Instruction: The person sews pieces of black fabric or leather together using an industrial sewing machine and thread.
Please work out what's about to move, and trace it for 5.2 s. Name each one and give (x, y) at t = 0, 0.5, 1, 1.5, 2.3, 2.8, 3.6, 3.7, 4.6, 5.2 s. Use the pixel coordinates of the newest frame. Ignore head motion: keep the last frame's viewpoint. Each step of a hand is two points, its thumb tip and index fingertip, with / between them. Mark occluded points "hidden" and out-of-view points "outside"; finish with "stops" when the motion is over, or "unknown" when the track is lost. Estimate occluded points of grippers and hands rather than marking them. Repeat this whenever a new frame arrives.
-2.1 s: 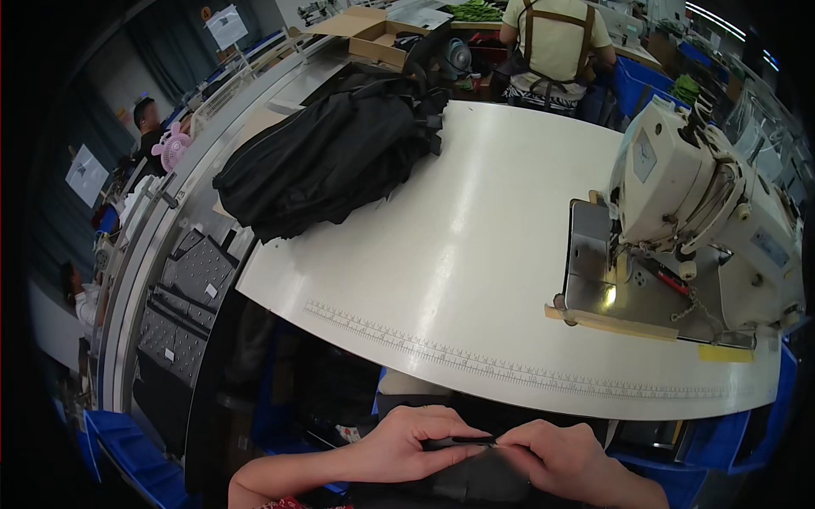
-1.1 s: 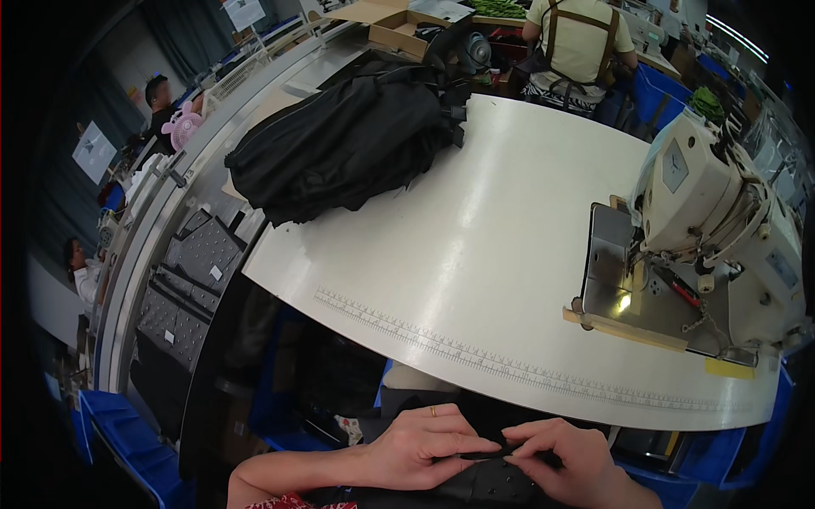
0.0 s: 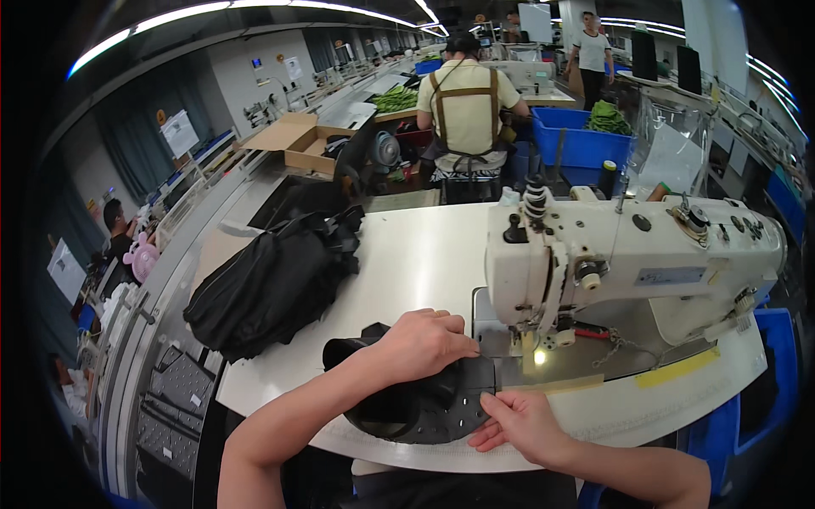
black studded leather and fabric piece: (410, 394) (441, 364) (437, 339) (436, 349) (436, 350) (438, 348) (434, 350) (435, 350) (431, 346) (431, 343)
left hand: (463, 355)/(472, 350) (498, 337)/(515, 307) (488, 376)/(503, 355) (495, 373)/(511, 346) (497, 374)/(513, 345) (497, 374)/(512, 347) (498, 375)/(508, 359) (496, 376)/(507, 360) (481, 386)/(490, 373) (485, 378)/(494, 369)
right hand: (486, 389)/(475, 410) (506, 375)/(509, 403) (506, 375)/(511, 404) (510, 384)/(517, 408) (505, 378)/(518, 409) (506, 378)/(520, 408) (508, 374)/(516, 408) (508, 375)/(516, 408) (492, 362)/(500, 392) (496, 367)/(504, 397)

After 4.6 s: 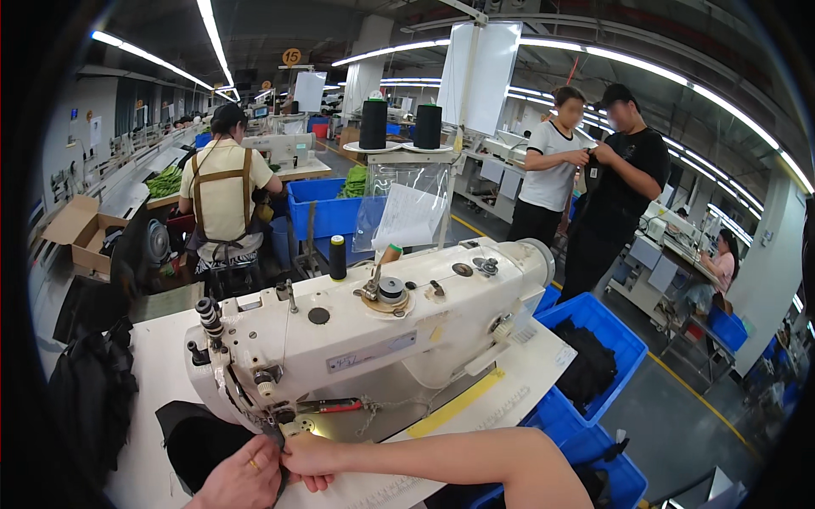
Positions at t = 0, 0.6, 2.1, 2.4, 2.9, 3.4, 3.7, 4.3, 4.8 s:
right hand: (275, 453)/(298, 476) (279, 457)/(303, 480) (310, 457)/(295, 443) (308, 455)/(294, 442) (309, 458)/(286, 443) (304, 466)/(283, 443) (302, 461)/(289, 445) (304, 466)/(285, 442) (300, 459)/(289, 445)

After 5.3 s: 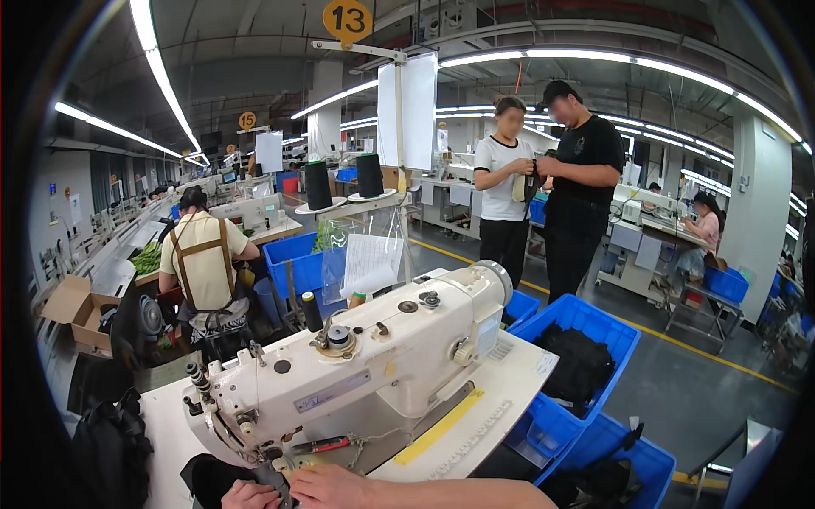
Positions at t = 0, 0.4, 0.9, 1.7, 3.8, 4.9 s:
black studded leather and fabric piece: (224, 481) (224, 484) (222, 486) (219, 488) (218, 486) (232, 500)
right hand: (297, 495)/(300, 488) (299, 495)/(302, 490) (301, 498)/(300, 492) outside/(299, 498) (307, 505)/(304, 501) (324, 501)/(303, 492)

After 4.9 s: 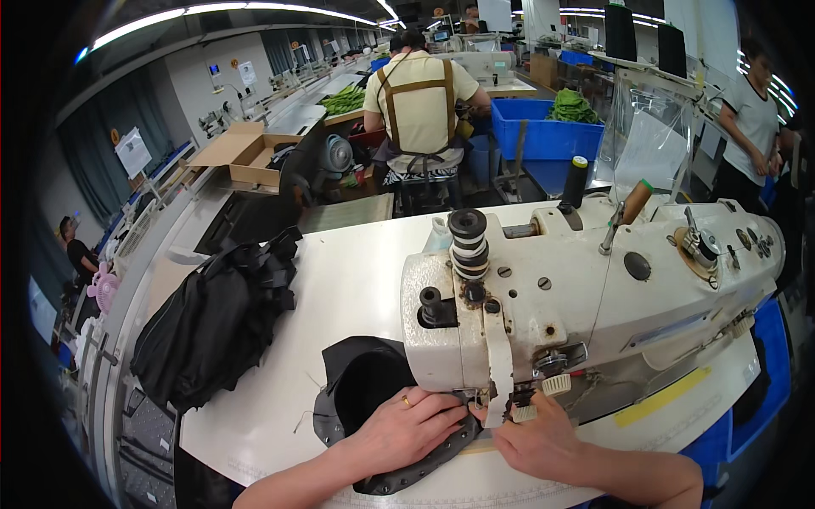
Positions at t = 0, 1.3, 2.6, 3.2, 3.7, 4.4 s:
black studded leather and fabric piece: (379, 402) (374, 410) (383, 375) (385, 378) (385, 366) (387, 364)
left hand: (454, 431)/(461, 412) (445, 430)/(467, 411) (449, 404)/(466, 388) (450, 429)/(463, 409) (447, 418)/(461, 394) (447, 414)/(461, 391)
right hand: (501, 435)/(485, 418) (506, 430)/(508, 429) (515, 405)/(493, 388) (503, 416)/(479, 405) (508, 416)/(484, 397) (507, 418)/(483, 399)

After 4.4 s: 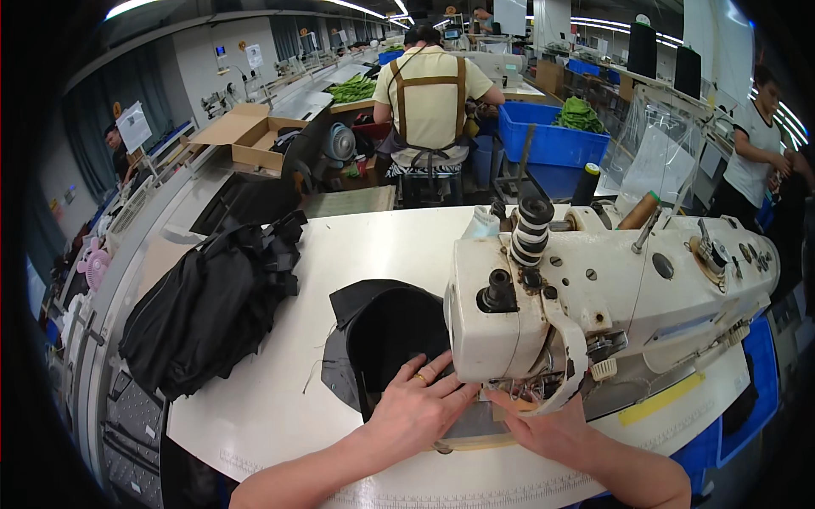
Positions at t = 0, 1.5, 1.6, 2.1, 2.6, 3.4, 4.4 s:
black studded leather and fabric piece: (395, 356) (320, 475) (373, 489) outside outside outside outside
left hand: (455, 409)/(470, 386) (324, 495)/(328, 458) outside/(397, 482) outside outside outside unknown
right hand: (513, 414)/(492, 394) outside outside/(497, 498) outside/(451, 498) outside outside outside

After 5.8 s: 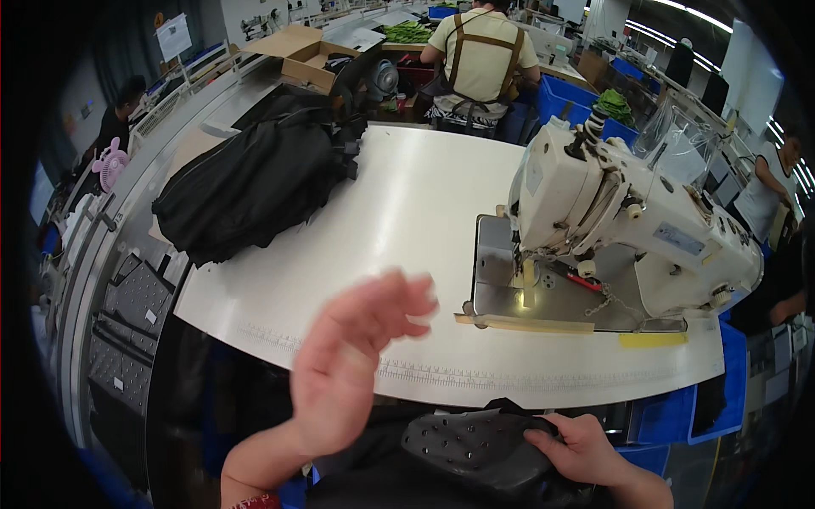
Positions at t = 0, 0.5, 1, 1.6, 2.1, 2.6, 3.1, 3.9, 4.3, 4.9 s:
black studded leather and fabric piece: (481, 448) (487, 451) (479, 446) (479, 443) (476, 443) (469, 439) (477, 464) (468, 466) (464, 466) (460, 469)
right hand: (525, 441)/(523, 420) (529, 438)/(527, 416) (521, 435)/(517, 411) (513, 431)/(501, 410) (523, 425)/(523, 424) (520, 432)/(557, 440) (505, 450)/(511, 435) (504, 456)/(495, 447) (505, 454)/(493, 445) (499, 460)/(487, 453)

